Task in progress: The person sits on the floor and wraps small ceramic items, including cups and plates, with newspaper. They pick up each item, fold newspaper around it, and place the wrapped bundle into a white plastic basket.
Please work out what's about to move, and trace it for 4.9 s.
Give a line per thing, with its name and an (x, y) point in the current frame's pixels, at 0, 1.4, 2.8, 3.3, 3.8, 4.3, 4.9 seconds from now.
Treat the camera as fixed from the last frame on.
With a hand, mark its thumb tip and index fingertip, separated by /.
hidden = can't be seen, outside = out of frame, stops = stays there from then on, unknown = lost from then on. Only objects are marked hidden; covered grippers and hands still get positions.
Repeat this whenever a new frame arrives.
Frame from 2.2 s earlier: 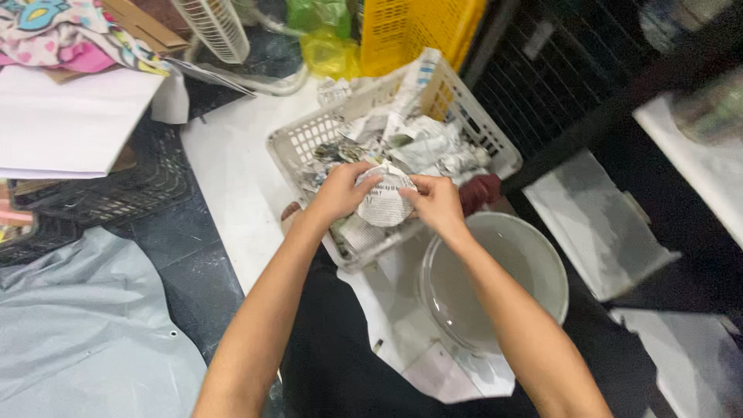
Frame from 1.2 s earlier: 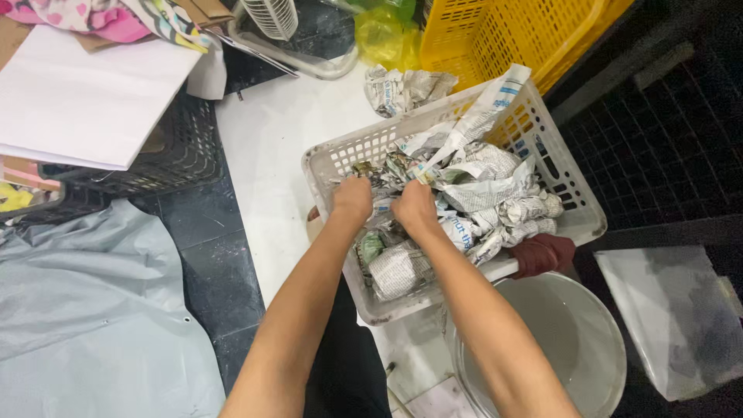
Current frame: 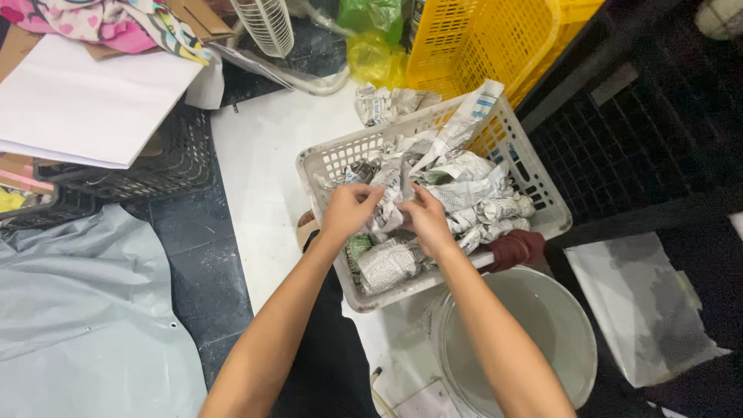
large newspaper sheet with blue headline: (391, 197) (509, 340) (528, 379) (549, 412) (573, 412) (632, 391) outside
left hand: (381, 192)/(380, 191) (473, 349)/(480, 338) (458, 407)/(473, 354) outside/(474, 345) outside/(505, 372) outside/(573, 357) outside
right hand: (401, 204)/(403, 185) (546, 377)/(575, 368) outside outside outside/(649, 410) outside/(698, 409) outside

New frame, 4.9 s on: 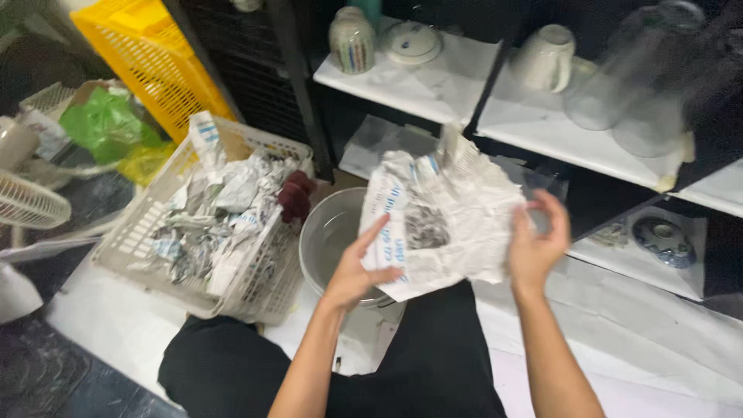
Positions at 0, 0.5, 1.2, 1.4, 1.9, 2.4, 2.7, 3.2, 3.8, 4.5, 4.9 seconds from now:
large newspaper sheet with blue headline: (441, 218) (463, 210) (353, 183) (336, 184) (299, 186) (268, 202) (262, 240) (276, 286) (280, 287) (286, 257) (275, 270)
striped ceramic cup: (352, 41) (352, 41) (342, 31) (348, 26) (373, 10) (340, 185) (323, 244) (311, 285) (307, 289) (311, 305) (310, 303)
left hand: (400, 276)/(391, 216) (425, 271)/(408, 202) (327, 243)/(303, 181) (316, 238)/(293, 179) (301, 241)/(284, 184) (262, 266)/(226, 203) (240, 291)/(243, 238) (263, 293)/(280, 272) (258, 299)/(286, 277) (304, 303)/(315, 290) (295, 294)/(310, 287)
right hand: (519, 204)/(537, 190) (532, 203)/(554, 186) (332, 46)/(369, 5) (327, 44)/(367, 1) (347, 13)/outside (358, 187)/(347, 172) (337, 254)/(325, 231) (312, 305)/(312, 259) (308, 311)/(307, 266) (300, 333)/(302, 282) (315, 288)/(328, 242)

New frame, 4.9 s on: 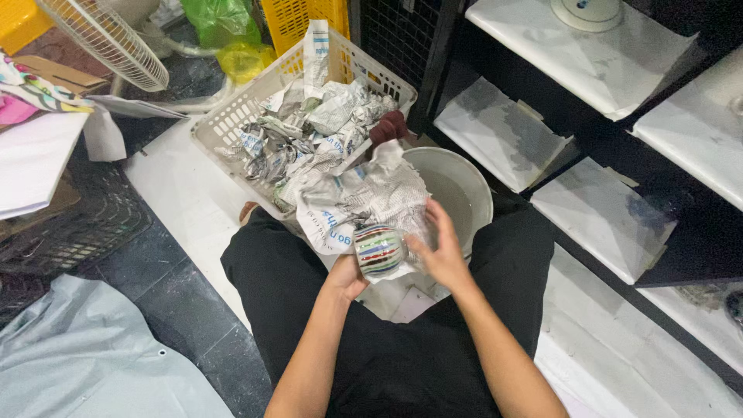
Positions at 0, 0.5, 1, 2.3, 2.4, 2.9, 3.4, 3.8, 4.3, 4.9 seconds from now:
large newspaper sheet with blue headline: (362, 207) (360, 212) (357, 215) (385, 227) (388, 227) (374, 238) (368, 253) (371, 252) (391, 234) (397, 233)
striped ceramic cup: (378, 250) (384, 250) (382, 250) (387, 255) (389, 257) (384, 264) (380, 263) hidden hidden hidden
left hand: (370, 236)/(383, 234) (371, 236)/(387, 233) (376, 244)/(386, 238) (381, 269)/(371, 230) (385, 271)/(374, 234) (380, 257)/(384, 242) (372, 243)/(382, 240) (382, 251)/(393, 250) (383, 257)/(394, 238) (377, 248)/(368, 221)
right hand: (404, 238)/(428, 198) (418, 240)/(411, 228) (387, 290)/(390, 219) (383, 274)/(390, 239) (384, 271)/(386, 242) (385, 278)/(400, 228) (386, 290)/(392, 222) (380, 297)/(390, 232) (391, 274)/(405, 217) (405, 279)/(408, 222)

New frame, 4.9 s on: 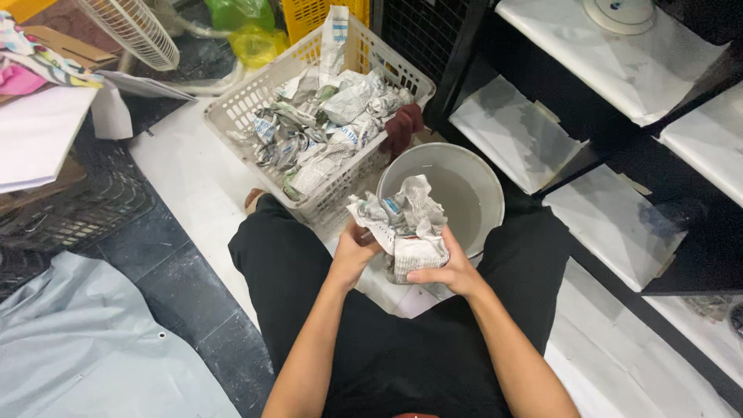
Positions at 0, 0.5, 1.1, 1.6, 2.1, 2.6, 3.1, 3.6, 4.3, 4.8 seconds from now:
large newspaper sheet with blue headline: (406, 230) (404, 248) (404, 250) (414, 241) (416, 242) (407, 269) (399, 260) (402, 257) (402, 247) (384, 233)
left hand: (385, 244)/(376, 217) (388, 252)/(394, 232) (393, 258)/(400, 231) (378, 234)/(400, 210) (394, 261)/(388, 258) (404, 267)/(415, 239) (394, 254)/(403, 236) (390, 250)/(398, 232) (394, 249)/(396, 228) (386, 229)/(389, 210)
right hand: (413, 276)/(418, 220) (403, 275)/(415, 223) (404, 246)/(411, 225) (414, 232)/(421, 212) (417, 235)/(415, 216) (401, 254)/(401, 231) (399, 283)/(401, 234) (394, 288)/(394, 232) (389, 256)/(401, 225) (397, 215)/(392, 213)

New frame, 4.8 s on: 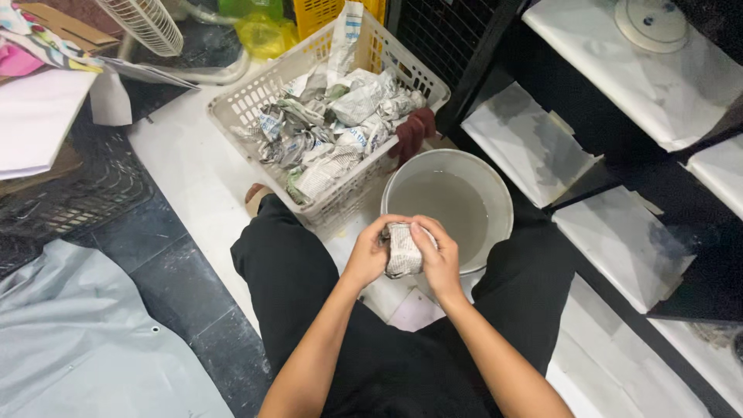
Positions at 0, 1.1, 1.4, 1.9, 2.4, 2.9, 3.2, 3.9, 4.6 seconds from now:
large newspaper sheet with blue headline: (404, 248) (369, 160) (358, 140) (326, 100) (283, 151) (272, 162) (289, 160) stops
small torn newspaper piece: (272, 128) (272, 128) (272, 128) (272, 128) (272, 128) (272, 128) (270, 130) (327, 135) (439, 203)
left hand: (403, 241)/(407, 222) (370, 161)/(370, 133) (349, 154)/(348, 122) (303, 116)/(305, 101) (263, 113)/(243, 101) (237, 109)/(226, 105) (216, 118)/(213, 120) (319, 130)/(310, 115) (431, 226)/(435, 189)
right hand: (416, 228)/(410, 224) (359, 178)/(368, 122) (341, 158)/(352, 90) (316, 122)/(320, 74) (285, 169)/(263, 137) (276, 183)/(263, 145) (268, 158)/(259, 134) (331, 122)/(342, 113) (452, 202)/(456, 192)

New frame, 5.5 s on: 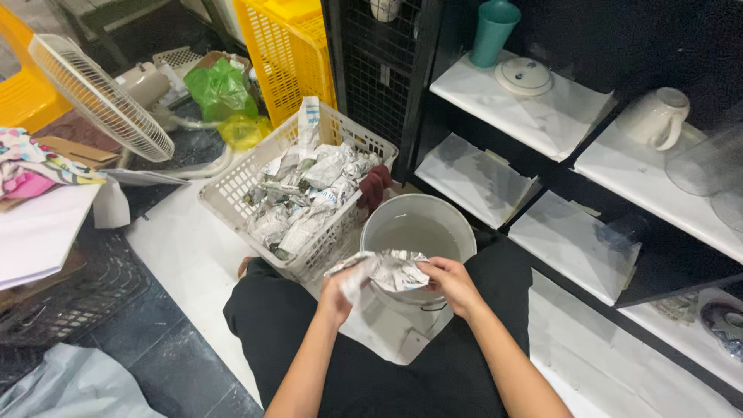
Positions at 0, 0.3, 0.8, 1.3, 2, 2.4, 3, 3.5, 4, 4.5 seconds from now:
small torn newspaper piece: (381, 272) (374, 279) (381, 288) (391, 272) (383, 270) (376, 268) (378, 262) (379, 261) (386, 259) (390, 260)
left hand: (357, 269)/(364, 259) (355, 268)/(350, 254) (379, 283)/(378, 270) (375, 267)/(384, 282) (371, 270)/(373, 274) (370, 270)/(368, 264) (373, 278)/(372, 265) (378, 276)/(355, 281) (385, 288)/(383, 268) (382, 291)/(372, 235)
right hand: (421, 265)/(417, 269) (410, 278)/(405, 276) (388, 302)/(398, 253) (415, 262)/(415, 259) (409, 273)/(405, 266) (400, 276)/(400, 268) (396, 282)/(389, 283) (398, 282)/(421, 282) (407, 282)/(403, 252) (418, 273)/(417, 237)

